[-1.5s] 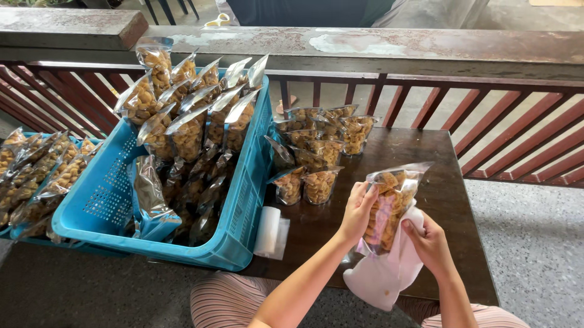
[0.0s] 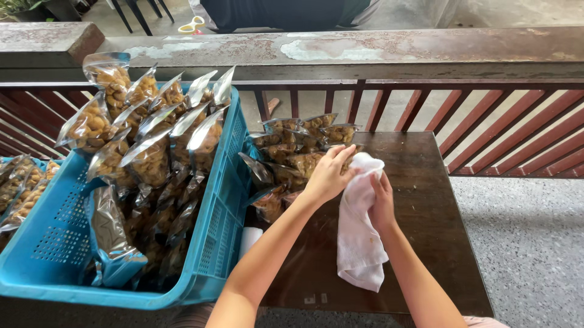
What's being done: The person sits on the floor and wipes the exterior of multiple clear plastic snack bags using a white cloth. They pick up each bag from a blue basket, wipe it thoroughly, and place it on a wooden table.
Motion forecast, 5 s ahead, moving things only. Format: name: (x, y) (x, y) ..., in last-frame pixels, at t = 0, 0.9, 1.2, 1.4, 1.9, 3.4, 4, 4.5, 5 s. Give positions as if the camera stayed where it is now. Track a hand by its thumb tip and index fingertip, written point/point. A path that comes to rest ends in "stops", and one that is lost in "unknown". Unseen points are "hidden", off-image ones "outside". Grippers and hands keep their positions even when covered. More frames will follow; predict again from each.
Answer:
white cloth: (360, 223) (314, 241) (356, 279) (345, 279) (382, 257) (389, 277) (377, 259) (363, 273) (372, 275)
clear snack bag with foil back: (342, 162) (336, 183) stops
clear snack bag with foil back: (206, 139) (206, 139) (210, 134) (197, 150) (334, 264) (317, 270) (333, 283) (315, 298) (318, 291)
left hand: (357, 170)/(350, 149) (254, 154)/(245, 152) (193, 139)/(187, 134) (164, 150)/(167, 148) (324, 224)/(318, 213) (296, 231)/(299, 234) (320, 251)/(332, 235) (316, 247)/(327, 241) (318, 244)/(328, 239)
right hand: (375, 176)/(369, 167) (356, 257)/(341, 250) (357, 251)/(345, 237) (347, 249)/(335, 241) (353, 237)/(355, 229) (360, 249)/(357, 244) (347, 236)/(346, 232) (344, 260)/(345, 254) (340, 269)/(343, 263)

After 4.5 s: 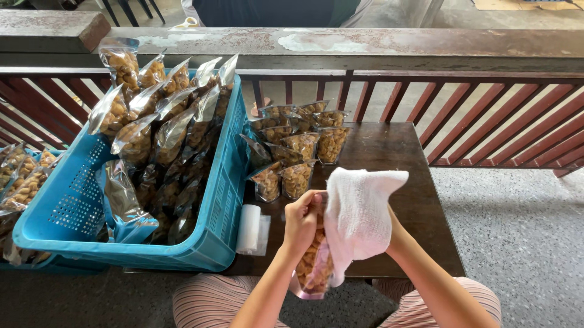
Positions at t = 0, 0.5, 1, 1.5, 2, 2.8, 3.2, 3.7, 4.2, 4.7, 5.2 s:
white cloth: (360, 214) (368, 209) (386, 206) (362, 212) (363, 202) (378, 248) (365, 240) (365, 212) (354, 218) stops
clear snack bag with foil back: (315, 251) (319, 242) (320, 234) (315, 248) (324, 247) (339, 217) (334, 212) (339, 220) (333, 202) (313, 172) (309, 170)
left hand: (319, 196)/(328, 191) (321, 193)/(329, 189) (319, 188)/(323, 187) (321, 195)/(327, 192) (328, 195)/(331, 196) (307, 162)/(304, 156) (334, 185)/(326, 167) (326, 212)/(333, 180) (327, 191)/(343, 176) (323, 189)/(311, 170) (309, 192)/(305, 167)
right hand: (344, 204)/(344, 200) (342, 206)/(344, 202) (362, 193)/(362, 189) (346, 202)/(344, 192) (348, 204)/(344, 191) (349, 219)/(351, 191) (343, 209)/(346, 187) (343, 191)/(344, 175) (333, 199)/(343, 185) (324, 209)/(335, 198) (321, 206)/(335, 196)

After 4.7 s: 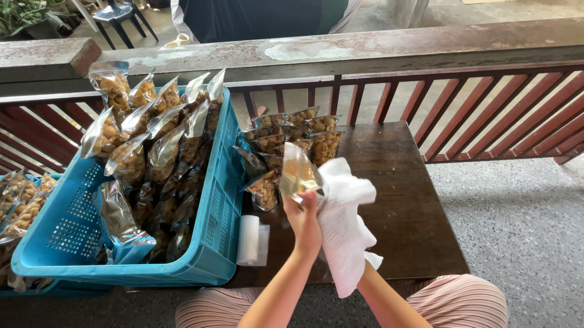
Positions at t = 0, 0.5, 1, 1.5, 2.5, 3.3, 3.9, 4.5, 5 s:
white cloth: (345, 223) (342, 220) (364, 233) (352, 245) (373, 254) (390, 250) (387, 227) (342, 243) (398, 230)
clear snack bag with foil back: (301, 178) (297, 176) (305, 184) (306, 196) (348, 178) (324, 160) stops
clear snack bag with foil back: (120, 222) (120, 222) (120, 222) (120, 222) (120, 222) (120, 222) (117, 211) (224, 187) (338, 218)
left hand: (311, 194)/(299, 176) (296, 198)/(293, 173) (256, 183)/(285, 166) (275, 179)/(276, 163) (346, 157)/(349, 153) (294, 142)/(282, 126) (144, 204)/(99, 183) (237, 206)/(192, 191) (292, 203)/(310, 182)
right hand: (315, 213)/(327, 201) (312, 211)/(327, 199) (314, 243)/(338, 194) (331, 214)/(323, 186) (360, 227)/(359, 213) (385, 228)/(388, 217) (359, 219)/(356, 205) (348, 226)/(345, 219) (366, 205)/(374, 190)

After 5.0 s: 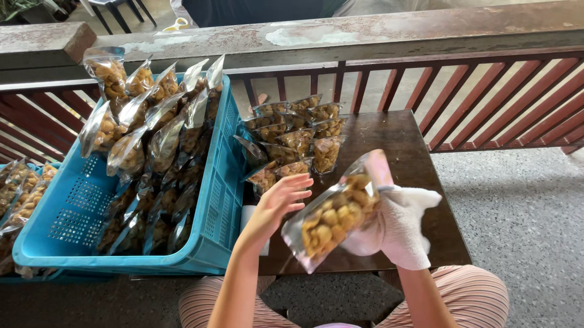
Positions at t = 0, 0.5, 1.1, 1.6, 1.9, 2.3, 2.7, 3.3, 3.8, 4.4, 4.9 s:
white cloth: (400, 226) (388, 230) (374, 223) (378, 237) (375, 239) (376, 239) (379, 241) (375, 219) (381, 229) (362, 251) (354, 215)
clear snack bag with foil back: (338, 214) (332, 233) (327, 243) (328, 252) (321, 254) (318, 249) (316, 232) (319, 240) (317, 231) (328, 217) (333, 178)
left hand: (290, 199)/(309, 176) (346, 186)/(342, 183) (339, 193)/(333, 189) (340, 205)/(346, 196) (335, 199)/(342, 196) (340, 196)/(346, 194) (326, 183)/(330, 188) (338, 205)/(342, 194) (313, 176)/(317, 179) (293, 161)/(296, 157) (312, 185)/(324, 173)
right hand: (366, 200)/(376, 185) (361, 210)/(366, 196) (344, 212)/(355, 195) (346, 217)/(343, 201) (345, 220)/(343, 203) (347, 210)/(346, 195) (352, 225)/(355, 205) (343, 222)/(338, 194) (349, 223)/(358, 203) (334, 230)/(325, 214) (317, 223)/(320, 196)

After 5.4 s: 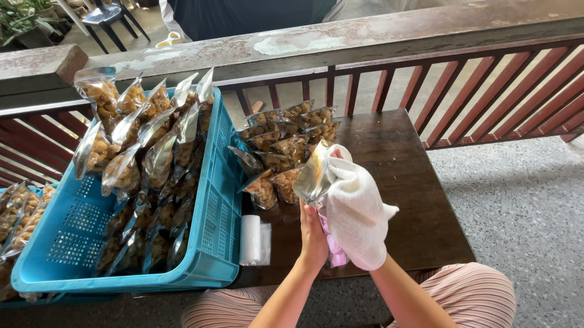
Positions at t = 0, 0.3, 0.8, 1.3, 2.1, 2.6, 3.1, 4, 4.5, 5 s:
white cloth: (356, 208) (340, 215) (348, 218) (333, 220) (347, 238) (331, 227) (334, 243) (369, 246) (381, 217) (362, 222)
clear snack bag with foil back: (320, 196) (309, 187) (306, 178) (310, 171) (316, 175) (315, 192) (306, 188) (328, 175) (318, 175) (318, 175)
left hand: (307, 203)/(314, 180) (303, 200)/(316, 179) (304, 209)/(306, 174) (289, 201)/(309, 176) (274, 181)/(272, 170) (299, 201)/(312, 178) (284, 183)/(302, 174) (318, 169)/(323, 160) (354, 207)/(353, 185) (393, 245)/(396, 216)
right hand: (319, 202)/(328, 172) (309, 203)/(312, 176) (315, 206)/(321, 173) (312, 207)/(315, 176) (336, 227)/(343, 213) (312, 206)/(315, 176) (334, 230)/(335, 218) (386, 232)/(390, 222) (389, 218)/(371, 202) (359, 210)/(345, 195)

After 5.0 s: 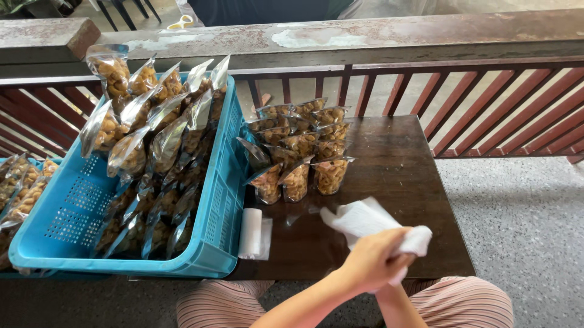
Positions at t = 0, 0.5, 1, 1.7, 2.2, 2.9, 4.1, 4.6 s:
white cloth: (374, 230) (372, 237) (369, 255) (392, 246) (385, 250) (373, 246) (377, 236) (395, 236)
clear snack bag with foil back: (166, 146) (170, 145) (168, 154) (330, 250) (334, 245) (309, 254) (321, 265) (319, 261)
left hand: (405, 256)/(410, 227) (212, 160)/(188, 126) (146, 127)/(143, 129) (324, 197)/(332, 193) (343, 206)/(340, 202) (319, 200)/(319, 200) (331, 209)/(337, 202) (314, 208)/(318, 203)
right hand: (372, 216)/(357, 199) (329, 224)/(325, 206) (340, 248)/(342, 226) (371, 224)/(376, 214) (352, 228)/(364, 208) (329, 237)/(334, 215) (348, 233)/(342, 206) (357, 221)/(358, 215)

